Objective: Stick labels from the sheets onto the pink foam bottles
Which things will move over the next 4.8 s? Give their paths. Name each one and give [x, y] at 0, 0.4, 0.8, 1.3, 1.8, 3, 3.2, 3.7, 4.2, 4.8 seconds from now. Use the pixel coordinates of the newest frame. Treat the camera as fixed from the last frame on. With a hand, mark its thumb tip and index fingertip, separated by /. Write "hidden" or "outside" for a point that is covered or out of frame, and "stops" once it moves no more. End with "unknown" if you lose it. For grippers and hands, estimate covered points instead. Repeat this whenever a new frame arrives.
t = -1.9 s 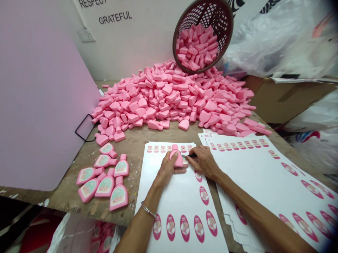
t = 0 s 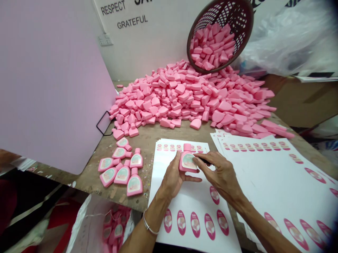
pink foam bottle: [189, 160] [189, 160] [187, 159] [185, 159] [188, 166] [149, 188] stops
small black blade tool: [204, 161] [204, 160] [202, 160] [199, 159] [206, 160] [235, 199] [234, 199] [235, 201] stops
green arched label: [190, 162] [189, 161] [188, 161] [185, 159] [189, 167] [150, 191] [150, 191] stops
left hand: [179, 151]/[194, 154] [179, 150]/[194, 153] [178, 150]/[194, 153] [190, 160]/[192, 155] [197, 176]/[195, 164] [153, 194]/[148, 186] [153, 193]/[148, 186] stops
right hand: [196, 159]/[194, 156] [195, 159]/[194, 155] [194, 159]/[192, 155] [192, 159]/[190, 154] [193, 163]/[198, 148] [230, 198]/[233, 201] [230, 199]/[233, 200] [229, 198]/[233, 201] [231, 200]/[233, 202] [232, 200]/[234, 203]

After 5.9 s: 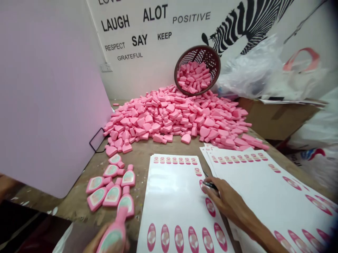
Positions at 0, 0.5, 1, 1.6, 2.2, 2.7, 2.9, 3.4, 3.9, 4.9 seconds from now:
pink foam bottle: [186, 138] [186, 138] [185, 140] [171, 188] [150, 199] [150, 201] [150, 203] [165, 206] [166, 218] [174, 223]
small black blade tool: [210, 186] [190, 138] [194, 145] [204, 174] [217, 204] [213, 200] [248, 194] [316, 200] [201, 211] [197, 216]
white sheet with pink oval stickers: [178, 200] [178, 200] [178, 200] [178, 200] [178, 200] [179, 203] [196, 200] [274, 203] [263, 196] [263, 196]
right hand: [206, 186]/[205, 182] [188, 138]/[191, 137] [186, 138]/[189, 143] [204, 172]/[205, 179] [208, 202]/[215, 197] [209, 201]/[210, 203] [233, 190]/[246, 202] [297, 195]/[307, 199] [199, 211]/[198, 210] [196, 214]/[197, 219]

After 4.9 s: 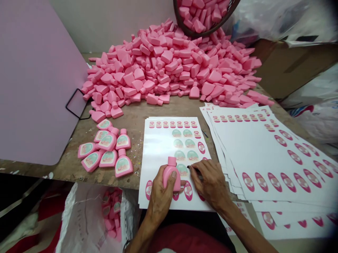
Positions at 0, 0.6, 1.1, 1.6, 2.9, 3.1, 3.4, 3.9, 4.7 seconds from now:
pink foam bottle: [172, 176] [170, 174] [172, 172] [172, 172] [127, 150] [120, 146] stops
pink foam bottle: [194, 91] [194, 91] [194, 91] [194, 91] [192, 92] [193, 93] [188, 143] [187, 176] [189, 175]
small black blade tool: [193, 169] [207, 171] [195, 173] [192, 172] hidden hidden [201, 144] [212, 166] [215, 166]
green arched label: [182, 169] [188, 170] [174, 175] [173, 174] [127, 150] [121, 147] [118, 147] stops
left hand: [176, 170]/[176, 169] [173, 168]/[175, 166] [157, 163]/[175, 162] [157, 163]/[174, 161] unknown
right hand: [193, 167]/[193, 171] [196, 169]/[200, 169] [182, 171]/[178, 168] [181, 171]/[177, 168] [189, 89]/[196, 89] [188, 91]/[194, 94] [187, 138]/[189, 138] [209, 166]/[210, 166] [208, 166]/[211, 165]

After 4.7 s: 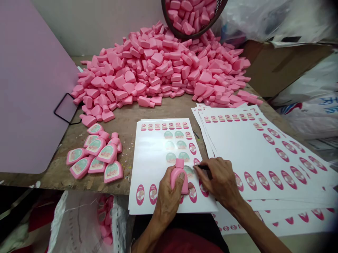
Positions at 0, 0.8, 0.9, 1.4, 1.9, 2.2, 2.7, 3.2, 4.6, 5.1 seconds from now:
pink foam bottle: [96, 145] [96, 145] [96, 145] [96, 145] [96, 145] [96, 145] [96, 145] [72, 183] hidden hidden
pink foam bottle: [108, 153] [108, 153] [108, 153] [108, 153] [108, 153] [108, 153] [108, 153] [87, 189] hidden hidden
pink foam bottle: [179, 178] [171, 178] [170, 178] [163, 182] [153, 182] [89, 199] [67, 137] [39, 172] hidden hidden
small black blade tool: [203, 167] [208, 171] [201, 174] [191, 176] [201, 154] [191, 144] [122, 145] hidden hidden [192, 71]
bunch of labelled pink bottles: [95, 155] [95, 155] [95, 155] [95, 155] [95, 155] [95, 155] [97, 159] [80, 195] hidden hidden
heap of plain pink bottles: [161, 70] [161, 70] [161, 70] [161, 70] [161, 70] [161, 70] [161, 70] [161, 70] hidden [164, 91]
green arched label: [95, 145] [95, 145] [95, 145] [95, 145] [95, 145] [95, 145] [95, 145] [70, 183] hidden hidden
green arched label: [107, 153] [107, 153] [107, 153] [107, 153] [107, 153] [107, 153] [107, 153] [86, 190] hidden hidden
green arched label: [190, 171] [188, 172] [181, 176] [173, 179] [169, 177] [146, 184] [80, 137] [66, 165] hidden hidden
left hand: [184, 172]/[183, 171] [164, 165]/[177, 165] [162, 165]/[177, 165] [158, 165]/[177, 163] [178, 177]/[179, 170] [147, 176]/[150, 169] [82, 129]/[87, 129] [72, 160]/[80, 155] unknown
right hand: [197, 167]/[200, 167] [195, 168]/[196, 164] [189, 173]/[187, 167] [181, 176]/[179, 171] [189, 164]/[189, 150] [173, 150]/[177, 137] [121, 170]/[120, 136] [100, 203]/[97, 164] unknown

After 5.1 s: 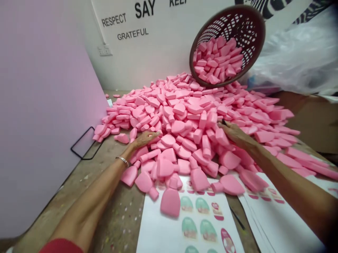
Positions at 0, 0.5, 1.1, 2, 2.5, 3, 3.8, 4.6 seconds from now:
pink foam bottle: [171, 200] [176, 205] [148, 223] outside outside outside outside outside
small black blade tool: [224, 122] outside outside outside outside outside outside outside
heap of plain pink bottles: [187, 137] [197, 146] stops
right hand: [223, 120]/[218, 122] outside/[229, 240] outside outside outside outside outside outside

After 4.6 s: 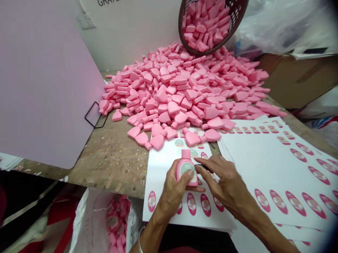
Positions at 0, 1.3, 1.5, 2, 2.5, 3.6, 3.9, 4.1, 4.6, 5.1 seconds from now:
pink foam bottle: [186, 170] [120, 156] stops
pink foam bottle: [192, 138] [171, 172] [173, 171] [173, 171] [173, 171] [174, 170] [173, 170] [174, 171] [174, 170] [175, 173]
small black blade tool: [205, 167] [199, 162] [194, 161] [195, 162] [194, 163] [198, 164] [202, 166] [194, 170] [191, 170] [198, 156]
green arched label: [187, 171] [119, 156] stops
green arched label: [183, 165] [183, 165] [183, 165] [183, 165] [183, 165] [184, 166] [183, 170] [176, 175] stops
left hand: [190, 167]/[193, 163] [179, 167]/[177, 166] [179, 166]/[177, 164] [178, 165]/[177, 164] [177, 166]/[177, 164] [175, 164]/[176, 164] [162, 162]/[173, 161] [160, 162]/[177, 161] [160, 161]/[176, 161] [184, 177]/[182, 170]
right hand: [201, 165]/[196, 158] [196, 161]/[197, 160] [192, 162]/[193, 163] [192, 162]/[193, 164] [190, 161]/[192, 163] [189, 163]/[195, 164] [189, 164]/[188, 159] [181, 169]/[179, 165] [181, 169]/[178, 167] [185, 166]/[190, 146]

